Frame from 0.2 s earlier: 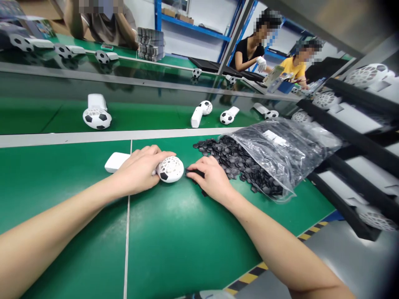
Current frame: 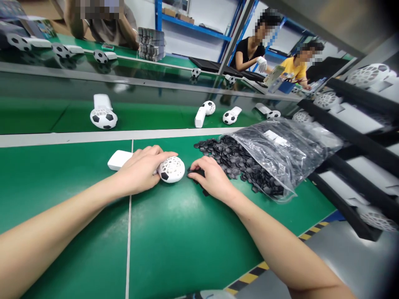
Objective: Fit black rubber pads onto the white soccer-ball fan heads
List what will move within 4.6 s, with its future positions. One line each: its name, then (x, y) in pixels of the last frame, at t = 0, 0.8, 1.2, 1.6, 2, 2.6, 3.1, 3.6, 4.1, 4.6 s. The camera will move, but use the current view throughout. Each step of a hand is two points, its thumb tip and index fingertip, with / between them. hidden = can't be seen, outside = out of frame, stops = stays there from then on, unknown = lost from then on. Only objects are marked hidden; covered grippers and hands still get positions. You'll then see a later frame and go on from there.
white soccer-ball fan: (163, 169) (168, 170) (169, 171) (167, 171) (169, 169) (170, 166) stops
black rubber pad: (190, 173) (178, 183) hidden hidden hidden hidden hidden hidden hidden hidden
black rubber pad: hidden (185, 158) (185, 159) (186, 159) (185, 164) (182, 172) (178, 175) (178, 177) hidden hidden
left hand: (156, 171)/(176, 155) (182, 193)/(179, 158) (184, 187)/(178, 165) (177, 191)/(179, 165) (181, 190)/(179, 167) (172, 188)/(182, 153) (181, 180)/(181, 157) (177, 180)/(182, 157) (181, 184)/(183, 163) (175, 187)/(175, 164)
right hand: (189, 174)/(192, 173) (184, 182)/(177, 182) (179, 182)/(177, 162) (191, 158)/(186, 160) (187, 161)/(183, 159) (185, 173)/(182, 172) (180, 177)/(181, 175) (177, 177)/(182, 177) (189, 170)/(195, 169) (196, 166)/(193, 165)

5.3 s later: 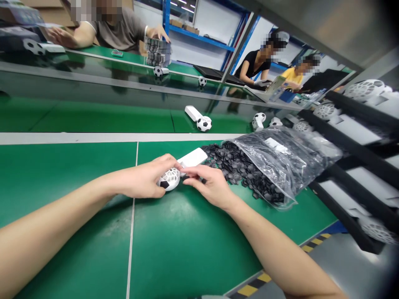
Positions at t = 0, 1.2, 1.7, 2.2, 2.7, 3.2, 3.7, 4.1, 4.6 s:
white soccer-ball fan: (176, 173) (183, 167) (116, 113) (131, 116) stops
white soccer-ball fan: hidden outside outside outside (108, 157) (174, 170) (172, 170) (169, 168) (173, 171)
black rubber pad: hidden hidden hidden hidden (193, 164) (181, 179) (175, 179) hidden hidden
left hand: (163, 189)/(183, 172) (178, 185)/(177, 170) (117, 110)/(115, 107) (35, 109)/(27, 102) (111, 178)/(124, 153) (185, 183)/(180, 155) (182, 184)/(180, 162) (168, 178)/(175, 156) (161, 172)/(184, 161)
right hand: (185, 182)/(180, 175) (183, 174)/(187, 167) unknown

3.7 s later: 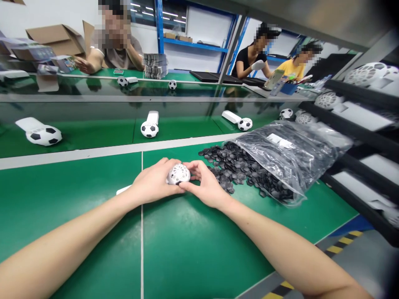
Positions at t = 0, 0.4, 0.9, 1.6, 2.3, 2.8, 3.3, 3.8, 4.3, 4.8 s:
black rubber pad: hidden hidden hidden (193, 202) (193, 180) (183, 184) hidden hidden hidden hidden
left hand: (186, 188)/(183, 167) (173, 184)/(177, 162) (165, 178)/(186, 166) (164, 173)/(183, 163) (165, 179)/(185, 165) (189, 190)/(185, 167) (188, 191)/(184, 170) (186, 187)/(184, 169) (184, 196)/(188, 169) (179, 192)/(190, 172)
right hand: (180, 186)/(186, 171) (204, 169)/(206, 170) (200, 181)/(200, 182) (194, 205)/(192, 202) (195, 183)/(192, 179) (187, 183)/(184, 188) (186, 181)/(187, 172) (184, 183)/(186, 168) (209, 170)/(208, 167) (209, 170)/(209, 169)

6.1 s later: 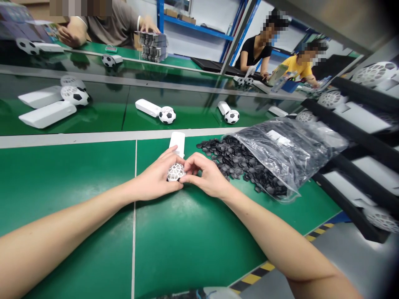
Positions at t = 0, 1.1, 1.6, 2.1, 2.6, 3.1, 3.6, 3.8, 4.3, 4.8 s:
white soccer-ball fan: (176, 164) (179, 166) (180, 164) (179, 165) (163, 108) (168, 111) stops
white soccer-ball fan: (55, 91) (55, 91) (55, 91) (55, 91) (55, 91) (114, 86) (120, 110) (148, 166) (170, 174) (180, 168)
left hand: (183, 184)/(187, 170) (166, 184)/(184, 165) (182, 179)/(182, 165) (178, 179)/(183, 168) (165, 123)/(163, 116) (118, 98)/(112, 94) (115, 127)/(113, 125) (126, 182)/(128, 167) (180, 186)/(179, 155) (179, 182)/(177, 157)
right hand: (178, 180)/(185, 173) (203, 166)/(195, 165) (181, 176)/(183, 176) (179, 172)/(186, 172) (210, 161)/(208, 159) (212, 160)/(207, 161) (201, 159)/(199, 162) (198, 163)/(193, 163) (179, 180)/(179, 182) (174, 181)/(183, 166)

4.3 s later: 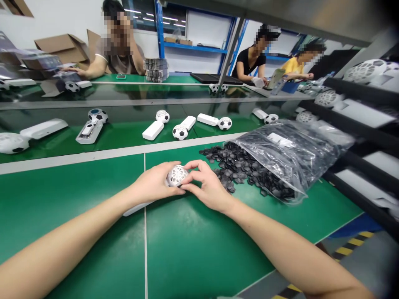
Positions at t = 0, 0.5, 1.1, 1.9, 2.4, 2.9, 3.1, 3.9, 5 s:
white soccer-ball fan: (171, 179) (180, 175) (176, 174) (174, 177) (169, 172) (168, 170) (169, 170) (166, 171) (169, 173)
black rubber pad: hidden hidden hidden hidden (190, 174) (182, 184) (182, 183) hidden hidden
left hand: (185, 192)/(183, 164) (184, 189)/(181, 166) (183, 188)/(181, 165) (169, 185)/(182, 166) (179, 191)/(183, 165) (185, 189)/(182, 168) (185, 188)/(184, 168) (185, 188)/(183, 170) (179, 196)/(187, 175)
right hand: (184, 186)/(184, 188) (180, 188)/(186, 174) (181, 187)/(183, 169) (208, 157)/(207, 159) (192, 174)/(190, 173) (183, 185)/(187, 183) (182, 187)/(188, 175) (182, 187)/(183, 169) (186, 186)/(185, 187)

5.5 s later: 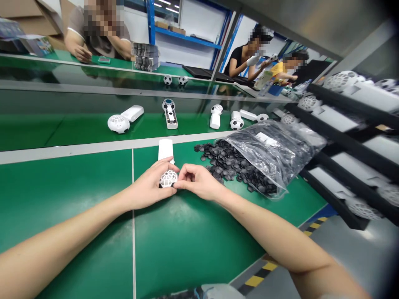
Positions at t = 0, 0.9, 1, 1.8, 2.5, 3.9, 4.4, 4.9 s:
white soccer-ball fan: (167, 171) (163, 172) (162, 173) (159, 171) (126, 117) (148, 126) stops
white soccer-ball fan: (124, 120) (124, 120) (124, 120) (124, 120) (124, 120) (163, 176) stops
black rubber pad: hidden hidden hidden hidden hidden (182, 177) (169, 180) (170, 182)
left hand: (174, 190)/(178, 175) (172, 191)/(176, 172) (165, 190)/(173, 170) (167, 184)/(171, 173) (131, 126)/(124, 116) (174, 185)/(172, 156) (176, 185)/(173, 161) (170, 186)/(172, 162)
right hand: (176, 182)/(182, 180) (205, 168)/(203, 170) (200, 167)/(194, 168) (167, 179)/(170, 181) (207, 176)/(205, 175) (188, 176)/(184, 177) (172, 180)/(171, 176) (192, 166)/(191, 166)

